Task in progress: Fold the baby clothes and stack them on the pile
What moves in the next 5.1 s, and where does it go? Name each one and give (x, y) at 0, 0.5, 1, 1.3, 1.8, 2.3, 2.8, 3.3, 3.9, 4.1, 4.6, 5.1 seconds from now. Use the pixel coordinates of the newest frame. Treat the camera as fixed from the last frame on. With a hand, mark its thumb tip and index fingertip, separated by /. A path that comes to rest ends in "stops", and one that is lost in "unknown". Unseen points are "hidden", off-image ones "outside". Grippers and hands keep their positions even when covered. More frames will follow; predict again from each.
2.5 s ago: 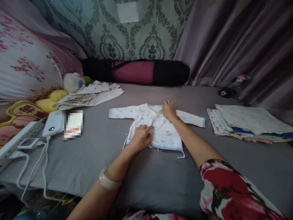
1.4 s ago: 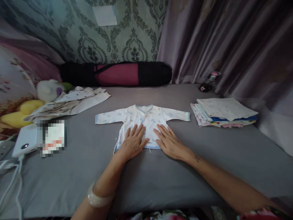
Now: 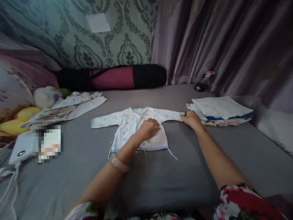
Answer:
left hand: (159, 128)/(159, 128) (160, 124)/(160, 122) (158, 120)/(158, 114) (161, 122)/(158, 112) (154, 122)/(152, 114) (138, 132)/(138, 123) (136, 134)/(137, 128) (136, 134)/(136, 129) (136, 134)/(136, 129) (135, 134)/(135, 129) (135, 134)/(133, 126) (136, 134)/(132, 125)
right hand: (182, 114)/(185, 114) (181, 106)/(183, 106) (181, 103)/(180, 104) (178, 99)/(177, 101) (160, 100)/(160, 103) (151, 104)/(150, 106) (139, 120)/(136, 117) (134, 120)/(133, 114) (140, 118)/(142, 111) (140, 118)/(141, 111) (146, 115)/(148, 109) (135, 116)/(134, 110)

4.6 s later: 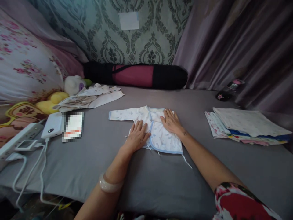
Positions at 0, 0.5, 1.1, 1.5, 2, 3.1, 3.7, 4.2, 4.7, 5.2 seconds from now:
left hand: (150, 134)/(147, 125) (151, 133)/(147, 124) (152, 133)/(145, 123) (142, 127)/(141, 125) (124, 120)/(123, 118) (112, 108)/(110, 110) (118, 102)/(120, 105) (135, 102)/(135, 105) (136, 108)/(136, 105) (141, 116)/(143, 110)
right hand: (161, 117)/(164, 110) (151, 116)/(150, 109) unknown

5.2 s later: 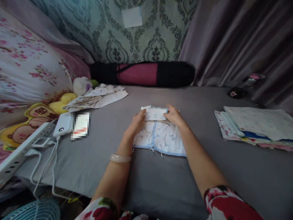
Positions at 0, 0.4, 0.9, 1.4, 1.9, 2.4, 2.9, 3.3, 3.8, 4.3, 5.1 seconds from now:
left hand: (144, 116)/(147, 110) (146, 115)/(148, 108) (153, 115)/(155, 111) (154, 115)/(154, 110) (156, 115)/(154, 109) (154, 114)/(151, 108) (154, 122)/(152, 113) (156, 136)/(156, 125) (147, 136)/(149, 129) (151, 140)/(156, 133) (137, 127)/(136, 123)
right hand: (165, 114)/(166, 106) (168, 111)/(167, 106) (156, 120)/(156, 111) (156, 117)/(156, 111) (159, 116)/(161, 110) (165, 114)/(169, 109) (164, 119)/(165, 111) (159, 135)/(160, 124) (153, 150)/(153, 136) (161, 144)/(159, 131) (182, 127)/(181, 123)

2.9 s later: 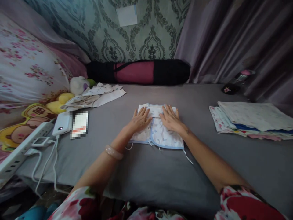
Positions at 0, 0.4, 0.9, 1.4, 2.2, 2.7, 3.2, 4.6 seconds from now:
white baby shirt with blue trim: (156, 125) (156, 125) (156, 125) (156, 124) (156, 125) (156, 125) (156, 124) (157, 113)
left hand: (152, 118)/(150, 110) (154, 132)/(154, 121) (145, 132)/(147, 125) (149, 135)/(154, 129) (135, 123)/(134, 120) (140, 131)/(137, 123) (137, 137)/(142, 125) (139, 110)/(141, 111)
right hand: (161, 115)/(163, 108) (157, 130)/(157, 120) (151, 145)/(151, 131) (158, 138)/(157, 127) (178, 122)/(177, 118) (175, 137)/(174, 136) (183, 144)/(173, 136) (176, 111)/(171, 110)

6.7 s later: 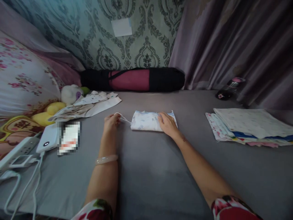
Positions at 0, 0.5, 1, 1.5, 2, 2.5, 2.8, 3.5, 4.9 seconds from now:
left hand: (120, 114)/(119, 115) (129, 107)/(131, 106) (149, 117)/(152, 114) (148, 119)/(146, 114) (141, 119)/(138, 113) (146, 118)/(144, 111) (148, 122)/(146, 116) (152, 122)/(151, 116) (136, 118)/(138, 113)
right hand: (159, 117)/(157, 114) (162, 115)/(160, 113) (157, 118)/(154, 113) (155, 121)/(154, 115) (166, 120)/(169, 113) (161, 119)/(162, 112) (159, 121)/(161, 115) (156, 122)/(157, 116) (146, 120)/(148, 114)

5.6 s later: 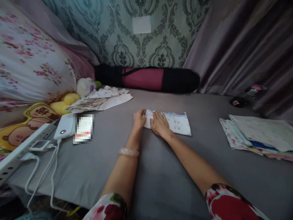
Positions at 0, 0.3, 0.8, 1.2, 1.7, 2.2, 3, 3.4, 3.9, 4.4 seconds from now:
left hand: (142, 114)/(146, 110) (141, 114)/(144, 110) (141, 113)/(144, 110) (139, 113)/(143, 110) (142, 113)/(145, 110) (143, 112)/(146, 110) (155, 117)/(158, 114) (163, 120)/(164, 118) (163, 120)/(164, 117) (160, 118)/(157, 113)
right hand: (151, 119)/(153, 113) (150, 118)/(153, 112) (146, 117)/(148, 111) (143, 119)/(145, 113) (150, 120)/(150, 113) (152, 120)/(151, 114) (162, 121)/(161, 115) (169, 122)/(168, 115) (171, 121)/(171, 114) (174, 120)/(177, 115)

